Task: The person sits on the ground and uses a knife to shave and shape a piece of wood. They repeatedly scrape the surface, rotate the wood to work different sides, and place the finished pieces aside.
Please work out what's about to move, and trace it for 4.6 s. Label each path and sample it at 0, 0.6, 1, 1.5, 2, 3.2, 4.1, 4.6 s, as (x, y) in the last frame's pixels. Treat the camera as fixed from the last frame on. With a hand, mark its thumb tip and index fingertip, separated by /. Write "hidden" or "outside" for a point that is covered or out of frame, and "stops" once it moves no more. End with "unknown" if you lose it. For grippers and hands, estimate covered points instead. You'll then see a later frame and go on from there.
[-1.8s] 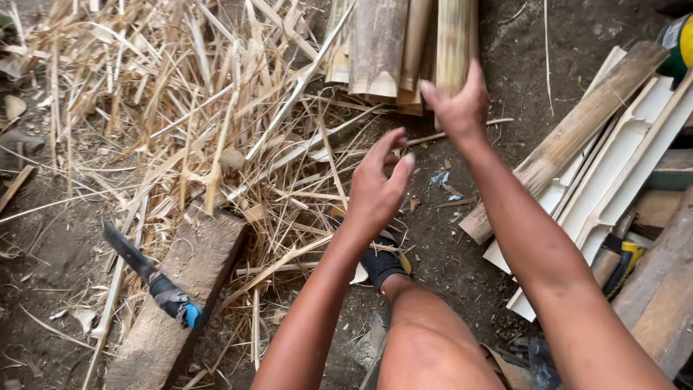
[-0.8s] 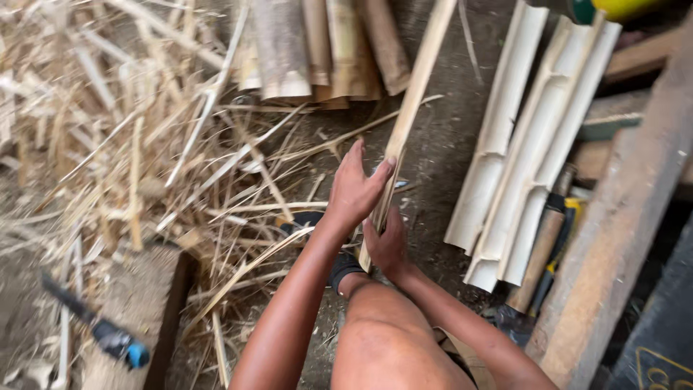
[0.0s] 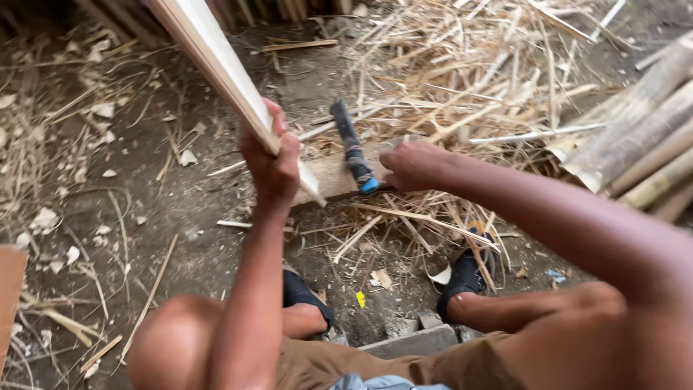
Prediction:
tan split bamboo piece: (233, 87) (148, 241) (165, 237) (165, 244) (156, 251) (200, 253) (301, 105) (204, 248)
long knife with black and blue handle: (353, 149) (335, 170) (313, 200) (318, 199) (314, 202) (355, 187) (320, 135) (325, 184)
left hand: (290, 137)/(279, 116) (137, 165)/(50, 120) (160, 161)/(121, 134) (187, 185)/(144, 164) (178, 189)/(136, 171) (221, 194)/(82, 156) (150, 173)/(94, 147) (203, 181)/(158, 157)
right hand: (386, 175)/(396, 170) (353, 227)/(362, 199) (336, 240)/(344, 231) (345, 236)/(349, 232) (341, 231)/(347, 220) (358, 244)/(376, 235) (317, 177)/(334, 171) (340, 235)/(350, 219)

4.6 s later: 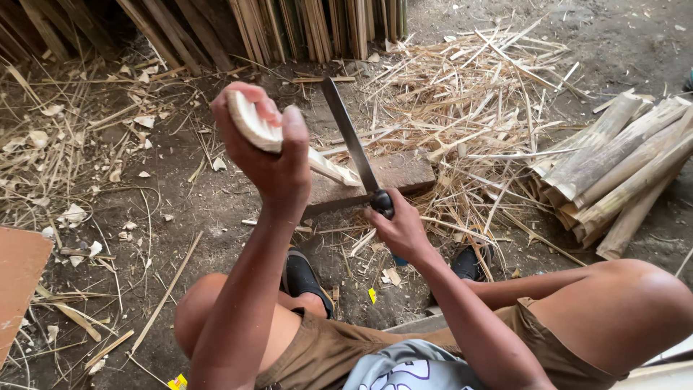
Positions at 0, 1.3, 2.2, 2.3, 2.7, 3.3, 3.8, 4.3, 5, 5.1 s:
tan split bamboo piece: (303, 154) (317, 191) (308, 177) (305, 184) (283, 162) (298, 167) (290, 157) (289, 151) (276, 151) (272, 148)
long knife with black and blue handle: (363, 165) (344, 188) (344, 183) (333, 191) (339, 172) (334, 190) (303, 185) (294, 171) (369, 194) (370, 190)
left hand: (299, 114)/(270, 90) (312, 196)/(270, 186) (290, 183)/(252, 177) (286, 178)/(245, 173) (247, 154)/(210, 130) (262, 169)/(226, 149) (259, 152)/(229, 128) (258, 142)/(230, 112) (211, 117)/(196, 99) (205, 129)/(191, 109)
right hand: (367, 213)/(377, 202) (368, 253)/(379, 239) (366, 231)/(371, 223) (362, 240)/(369, 231) (357, 218)/(357, 214) (358, 247)/(363, 233) (345, 239)/(351, 227) (345, 230)/(354, 219) (384, 225)/(387, 218) (389, 224)/(391, 218)

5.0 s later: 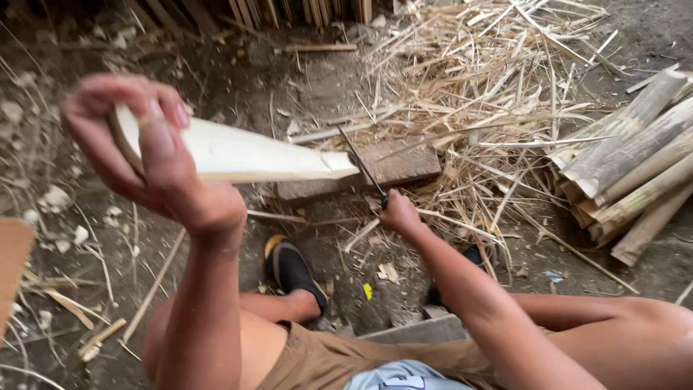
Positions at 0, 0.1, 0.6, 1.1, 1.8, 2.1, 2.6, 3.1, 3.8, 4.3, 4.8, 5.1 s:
tan split bamboo piece: (249, 155) (243, 153) (295, 233) (281, 233) (295, 229) (285, 216) (280, 227) (271, 228) (247, 203) (202, 179) (247, 194) (259, 201)
long knife with black and blue handle: (368, 175) (370, 172) (285, 192) (293, 188) (310, 178) (320, 169) (314, 187) (292, 201) (349, 170) (359, 181) (344, 185) (329, 187)
left hand: (158, 117)/(138, 93) (151, 133)/(129, 108) (279, 294)/(223, 266) (259, 298)/(194, 279) (275, 290)/(221, 280) (254, 275)/(197, 259) (250, 293)/(172, 282) (236, 273)/(158, 265) (155, 258)/(82, 249) (53, 178)/(58, 137) (108, 224)/(193, 198) (152, 234)/(215, 210)
right hand: (384, 209)/(388, 201) (390, 208)/(391, 202) (340, 256)/(348, 238) (330, 261)/(336, 250) (341, 247)/(354, 240) (343, 226)/(350, 221) (342, 239)/(348, 232) (338, 244)/(342, 231) (359, 207)/(368, 198) (378, 215)/(384, 210) (374, 245)/(383, 233) (360, 251)/(368, 242)

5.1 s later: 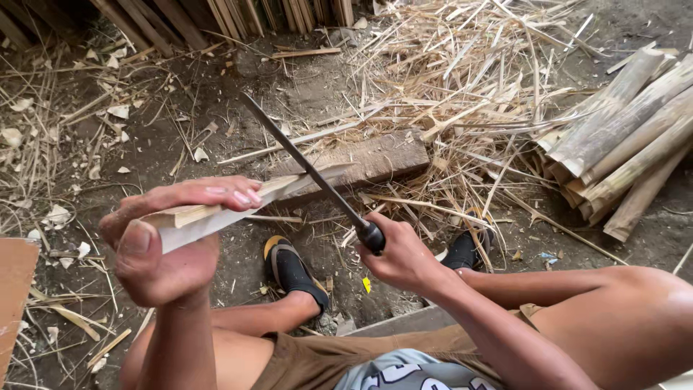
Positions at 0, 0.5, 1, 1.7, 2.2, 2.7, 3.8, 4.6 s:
tan split bamboo piece: (254, 198) (240, 189) (237, 178) (235, 180) (219, 179) (205, 164) (224, 158) (205, 150)
long knife with black and blue handle: (325, 186) (315, 185) (340, 178) (306, 189) (325, 190) (369, 165) (326, 181) (298, 190)
left hand: (156, 232)/(214, 208) (118, 222)/(191, 192) (78, 194)/(177, 178) (112, 187)/(185, 159) (70, 186)/(162, 154) (39, 168)/(123, 138) (181, 126)/(146, 127) (139, 135)/(90, 110)
right hand: (357, 247)/(365, 238) (358, 243)/(360, 231) (367, 215)/(370, 210) (349, 246)/(351, 243) (338, 226)/(346, 233) (377, 193)/(380, 204) (353, 224)/(357, 232) (353, 248)/(355, 245)

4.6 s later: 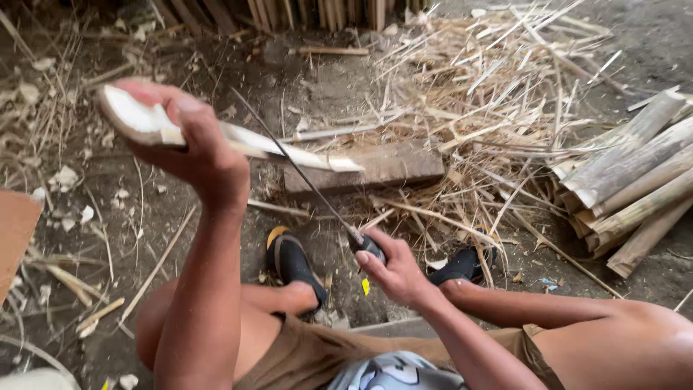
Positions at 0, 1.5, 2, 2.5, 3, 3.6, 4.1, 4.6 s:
tan split bamboo piece: (244, 141) (256, 135) (247, 132) (231, 139) (230, 141) (303, 89) (293, 81) (222, 146)
long knife with black and blue handle: (316, 192) (342, 203) (348, 179) (358, 179) (378, 184) (382, 202) (393, 201) (355, 175)
left hand: (187, 119)/(150, 92) (196, 81)/(140, 85) (179, 74)/(107, 71) (138, 77)/(100, 86) (150, 80)/(120, 91) (356, 133)/(322, 102) (336, 101)/(333, 87) (279, 138)/(280, 136)
right hand: (363, 254)/(364, 251) (359, 241)/(360, 241) (357, 221)/(359, 231) (371, 213)/(373, 225) (394, 212)/(395, 226) (393, 227)/(391, 237) (392, 239)/(397, 230) (361, 210)/(368, 194)

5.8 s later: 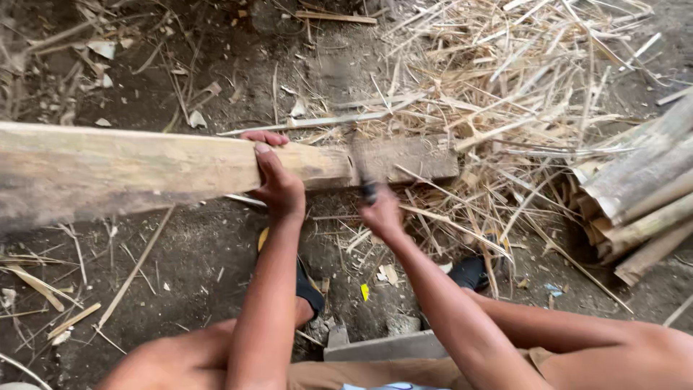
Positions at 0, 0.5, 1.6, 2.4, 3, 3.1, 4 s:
tan split bamboo piece: (206, 168) (204, 164) (293, 217) (213, 227) (223, 301) (228, 297) (209, 273)
long knife with black and blue handle: (360, 157) (525, 73) (380, 201) (366, 217) (318, 233) (294, 264) (283, 219)
left hand: (265, 143)/(271, 144) (269, 136)/(277, 138) (340, 218)/(322, 177) (215, 204)/(186, 183) (161, 296)/(108, 270) (168, 284)/(122, 259) (162, 296)/(88, 268)
right hand: (365, 197)/(367, 187) (420, 166)/(414, 167) (377, 252)/(385, 246) (370, 278)/(388, 265) (343, 316)/(354, 301) (340, 335)/(350, 313) (348, 282)/(350, 259)

